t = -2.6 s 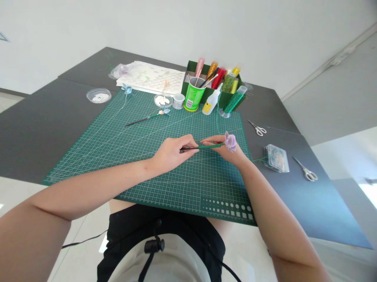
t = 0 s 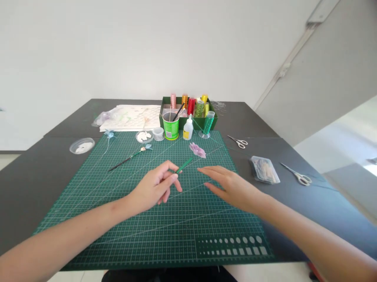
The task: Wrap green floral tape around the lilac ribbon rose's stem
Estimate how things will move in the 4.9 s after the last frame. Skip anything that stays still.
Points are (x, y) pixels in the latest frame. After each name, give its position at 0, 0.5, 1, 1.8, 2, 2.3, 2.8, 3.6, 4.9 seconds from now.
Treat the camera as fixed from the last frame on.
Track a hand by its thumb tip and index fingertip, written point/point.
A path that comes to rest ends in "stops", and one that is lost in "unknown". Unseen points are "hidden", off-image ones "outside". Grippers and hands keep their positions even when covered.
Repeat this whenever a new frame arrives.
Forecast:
lilac ribbon rose with green stem: (189, 161) (193, 164) (192, 168) (207, 208) (208, 208) (208, 201) (206, 194) (184, 158) (181, 155)
left hand: (177, 175)/(176, 175) (185, 175)/(186, 177) (185, 178)/(184, 178) (190, 213)/(192, 217) (190, 213)/(192, 216) (189, 207)/(191, 206) (185, 198)/(186, 195) (178, 169)/(175, 170) (177, 164)/(179, 167)
right hand: (206, 181)/(198, 170) (183, 185)/(177, 176) (191, 186)/(184, 187) (195, 171)/(188, 170) (195, 172)/(187, 171) (195, 178)/(188, 177) (195, 179)/(188, 178) (194, 179)/(190, 180) (196, 179)/(208, 188)

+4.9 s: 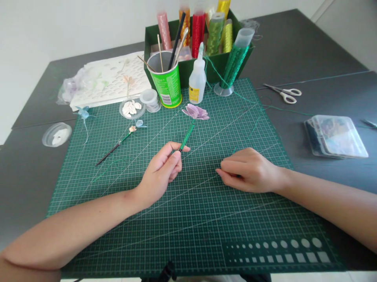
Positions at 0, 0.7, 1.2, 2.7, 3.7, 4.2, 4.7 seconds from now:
lilac ribbon rose with green stem: (189, 133) (189, 132) (190, 133) (189, 133) (192, 134) (216, 158) (239, 208)
left hand: (184, 150)/(189, 152) (181, 152)/(186, 129) (182, 152)/(186, 136) (182, 152)/(182, 144) (184, 152)/(188, 146) (197, 170)/(202, 180) (216, 212)/(208, 238)
right hand: (218, 169)/(237, 181) (217, 169)/(237, 180) (217, 169)/(237, 181) (217, 168)/(237, 180) (218, 174)/(239, 185) (237, 224)/(245, 240) unknown

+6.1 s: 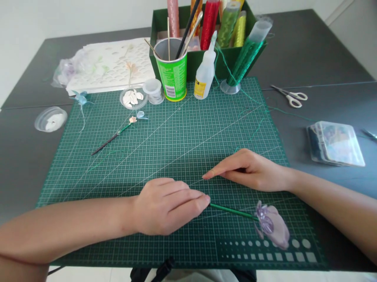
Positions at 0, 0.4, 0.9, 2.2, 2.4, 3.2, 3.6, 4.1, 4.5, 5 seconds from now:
lilac ribbon rose with green stem: (240, 213) (241, 208) (237, 200) (235, 201) (236, 201) (239, 236) (209, 141) (211, 141) (224, 173) (232, 196)
left hand: (202, 204)/(206, 201) (201, 196)/(200, 196) (204, 191)/(201, 191) (204, 187)/(204, 190) (204, 189)/(210, 190) (207, 212)/(212, 213) (197, 161)/(193, 162) (197, 161)/(193, 162) (206, 180)/(203, 184) (211, 201)/(208, 206)
right hand: (219, 174)/(202, 181) (217, 175)/(201, 178) (216, 175)/(201, 178) (218, 176)/(203, 183) (218, 176)/(203, 184) (231, 140)/(236, 152) (233, 135)/(223, 133) (212, 179)/(199, 161) (232, 205)/(211, 201) (215, 164)/(202, 166)

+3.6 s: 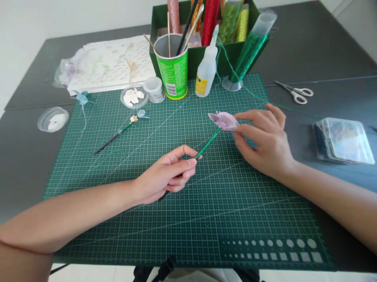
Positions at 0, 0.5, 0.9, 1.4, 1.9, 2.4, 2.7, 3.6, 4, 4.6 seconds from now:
lilac ribbon rose with green stem: (211, 139) (214, 139) (226, 171) (235, 195) (238, 200) (253, 209) (258, 218) (229, 184) (210, 162) (216, 176)
left hand: (199, 160)/(195, 160) (199, 159)/(195, 160) (208, 178)/(205, 182) (213, 200)/(210, 205) (211, 204)/(211, 207) (211, 210)/(211, 210) (209, 218)/(218, 216) (193, 199)/(202, 188) (185, 179)/(186, 166) (192, 183)/(189, 182)
right hand: (236, 132)/(225, 131) (214, 178)/(201, 160) (235, 204)/(214, 200) (218, 162)/(205, 164) (214, 165)/(203, 165) (211, 163)/(200, 160) (213, 159)/(203, 157) (205, 195)/(189, 158) (203, 191)/(191, 184) (224, 239)/(204, 237)

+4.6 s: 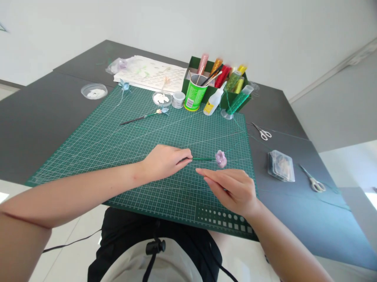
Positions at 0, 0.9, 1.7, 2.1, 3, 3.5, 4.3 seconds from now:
lilac ribbon rose with green stem: (206, 159) (216, 189) (218, 160) (196, 126) (200, 134) (201, 135) (214, 194)
left hand: (190, 160)/(187, 160) (197, 181)/(196, 180) (194, 162)/(199, 158) (187, 141)/(189, 139) (192, 148)/(192, 149) (191, 149)/(192, 150) (195, 194)/(190, 195)
right hand: (207, 178)/(197, 173) (215, 153)/(206, 151) (203, 162)/(196, 164) (239, 141)/(233, 148) (207, 155)/(201, 141) (200, 163)/(194, 161) (207, 163)/(200, 161)

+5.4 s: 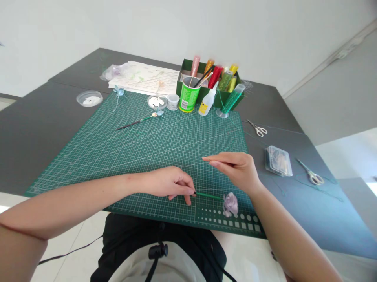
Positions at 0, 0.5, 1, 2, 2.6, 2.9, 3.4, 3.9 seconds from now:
lilac ribbon rose with green stem: (213, 197) (215, 194) (216, 188) (206, 145) (197, 133) (202, 139) (200, 144) (209, 187)
left hand: (196, 195)/(192, 202) (197, 194)/(194, 194) (196, 192)/(195, 190) (187, 155)/(187, 151) (185, 147)/(185, 144) (188, 154)/(188, 151) (189, 157)/(188, 155) (194, 185)/(198, 186)
right hand: (207, 162)/(202, 161) (203, 158)/(199, 158) (205, 157)/(200, 157) (198, 170)/(194, 172) (222, 143)/(230, 126) (197, 164)/(190, 147) (199, 170)/(189, 167) (207, 173)/(196, 171)

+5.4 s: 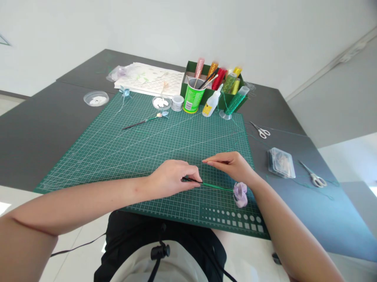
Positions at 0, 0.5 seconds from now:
lilac ribbon rose with green stem: (220, 187) (221, 175)
left hand: (198, 185)/(198, 185) (199, 176)/(197, 177)

